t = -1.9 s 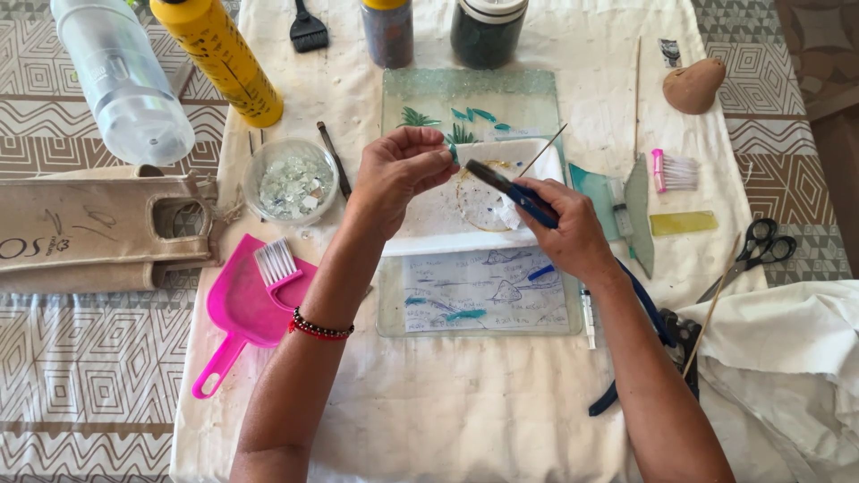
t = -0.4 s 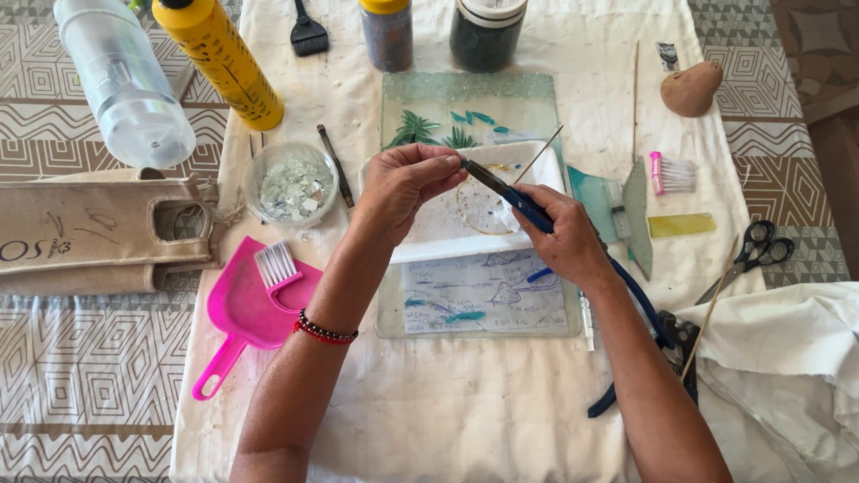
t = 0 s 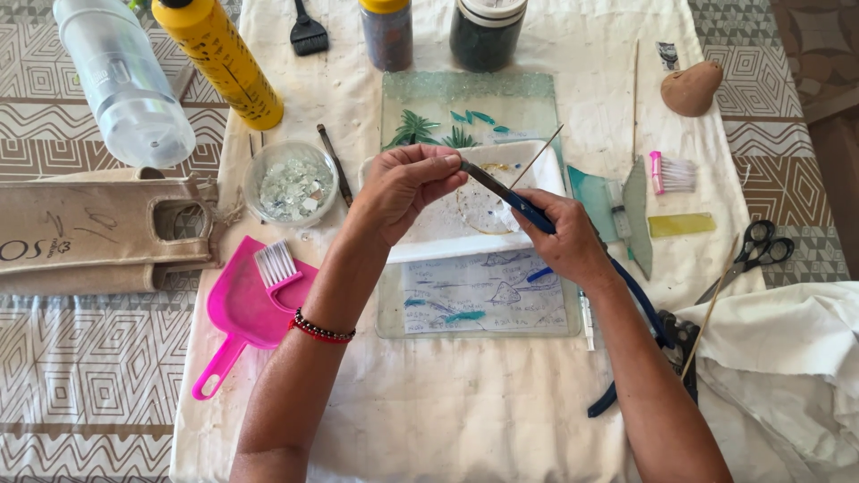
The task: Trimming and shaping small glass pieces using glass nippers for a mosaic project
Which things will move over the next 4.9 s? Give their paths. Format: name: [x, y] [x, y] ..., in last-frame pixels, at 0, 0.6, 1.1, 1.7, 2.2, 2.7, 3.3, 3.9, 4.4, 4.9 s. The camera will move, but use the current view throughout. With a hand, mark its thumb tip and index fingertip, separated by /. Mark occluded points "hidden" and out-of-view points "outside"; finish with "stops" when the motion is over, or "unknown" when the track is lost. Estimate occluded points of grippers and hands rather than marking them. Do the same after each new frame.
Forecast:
blue-handled glass nippers: [510, 196] [518, 193] [515, 194] [511, 195] [507, 196] [507, 194] [510, 198] [523, 183] [522, 186] [514, 190]
left hand: [457, 159]/[456, 156] [459, 158]/[455, 154] [456, 155]/[454, 137] [457, 155]/[454, 142] [459, 157]/[454, 146] [462, 159]/[455, 148] [458, 161]/[457, 151] [454, 168]/[451, 140] [461, 165]/[462, 147] [458, 163]/[454, 146]
right hand: [512, 208]/[503, 194] [514, 204]/[512, 185] [511, 206]/[510, 180] [510, 208]/[507, 181] [508, 210]/[505, 183] [509, 209]/[506, 182] [511, 207]/[505, 184] [523, 194]/[522, 173] [522, 195]/[521, 174] [513, 204]/[512, 177]

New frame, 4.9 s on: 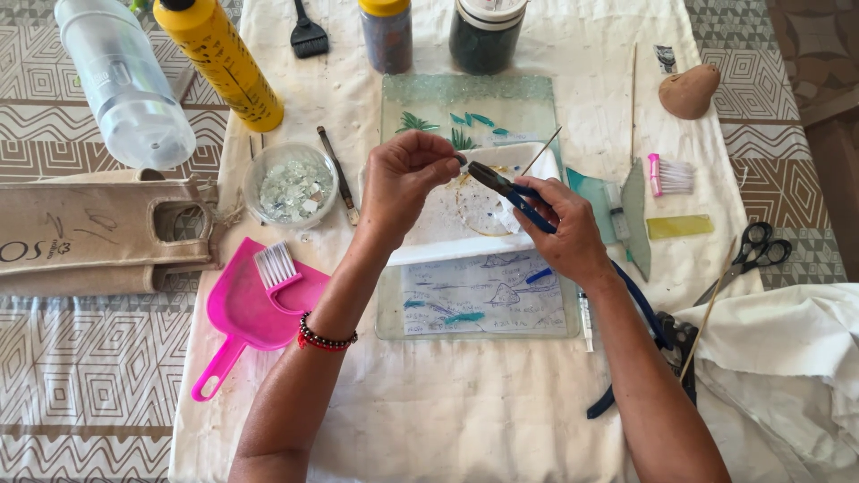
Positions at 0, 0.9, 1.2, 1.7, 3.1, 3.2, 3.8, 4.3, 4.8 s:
blue-handled glass nippers: [514, 192] [508, 197] [508, 201] [523, 181] [562, 166] [565, 167] [562, 165] [536, 179] [522, 180]
small teal glass piece: [462, 160] [459, 169] [457, 172] [455, 155] [481, 133] stops
small teal glass sliver: [413, 305] [413, 305] [413, 305] [413, 305] [413, 305] [413, 305] [418, 302] [462, 177] [472, 148]
left hand: [458, 166]/[454, 149] [449, 173]/[455, 164] [453, 177]/[456, 165] [452, 158]/[449, 141] [472, 156]/[477, 182] [477, 218]/[480, 226] [413, 302]/[408, 302] [460, 184]/[457, 176] [463, 154]/[461, 140]
right hand: [513, 206]/[511, 179] [514, 207]/[505, 182] [510, 208]/[501, 188] [523, 194]/[522, 175] [555, 181]/[554, 165] [554, 180]/[555, 166] [552, 180]/[553, 164] [533, 189]/[540, 172] [523, 196]/[529, 173]

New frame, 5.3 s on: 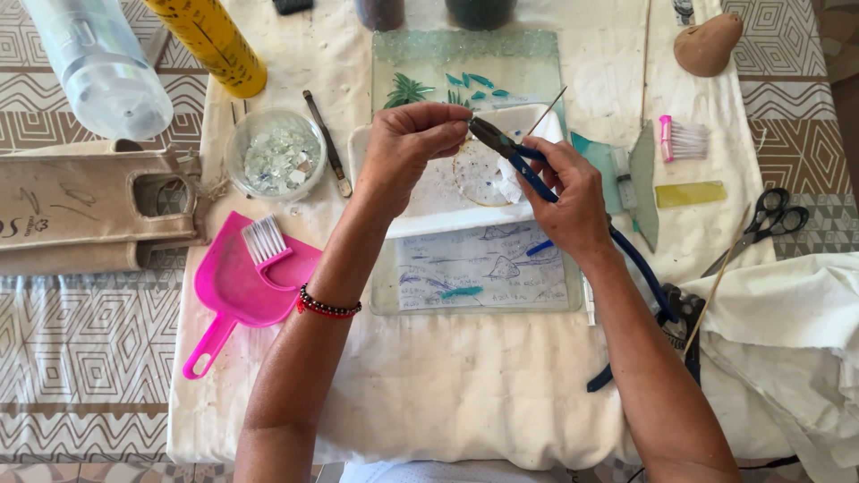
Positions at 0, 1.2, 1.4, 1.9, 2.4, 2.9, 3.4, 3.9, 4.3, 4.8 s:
left hand: [467, 126]/[468, 109] [462, 127]/[461, 111] [457, 122]/[456, 106] [454, 114]/[440, 97] [460, 117]/[451, 98] [454, 115]/[453, 97] [459, 121]/[463, 103] [459, 122]/[458, 107] [457, 123]/[456, 109] [455, 122]/[452, 109]
right hand: [519, 169]/[522, 140] [523, 163]/[526, 138] [513, 171]/[518, 143] [519, 173]/[519, 144] [514, 170]/[519, 145] [516, 171]/[521, 144] [517, 174]/[521, 142] [521, 170]/[515, 146] [516, 173]/[510, 153] [512, 177]/[510, 157]

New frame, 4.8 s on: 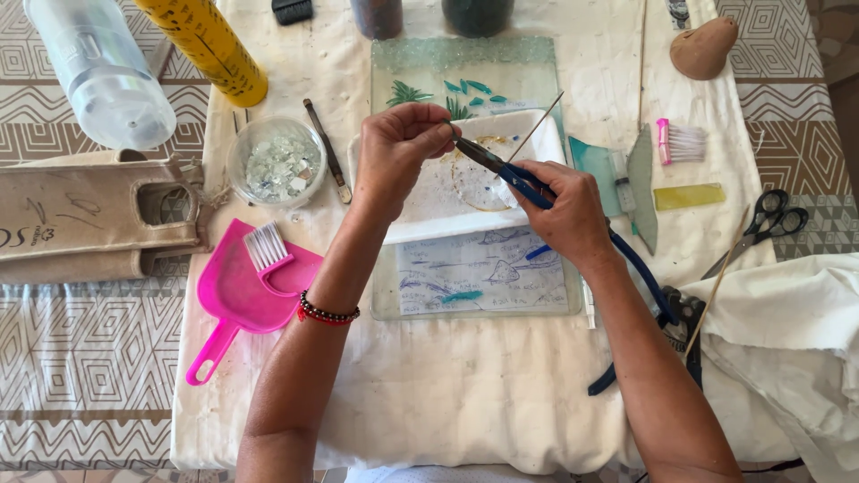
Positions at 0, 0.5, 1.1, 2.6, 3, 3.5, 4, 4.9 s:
blue-handled glass nippers: [505, 170] [508, 162] [507, 163] [521, 154] [521, 155] [519, 155] [508, 160] [503, 173]
left hand: [453, 129]/[450, 116] [450, 124]/[446, 112] [451, 123]/[450, 110] [455, 130]/[438, 93] [456, 128]/[446, 106] [455, 124]/[456, 107] [450, 134]/[458, 126] [448, 147]/[458, 143]
right hand: [510, 182]/[508, 162] [511, 178]/[517, 153] [515, 179]/[520, 150] [525, 168]/[524, 149] [523, 168]/[524, 150] [520, 169]/[522, 144] [515, 179]/[520, 149] [515, 186]/[505, 157]

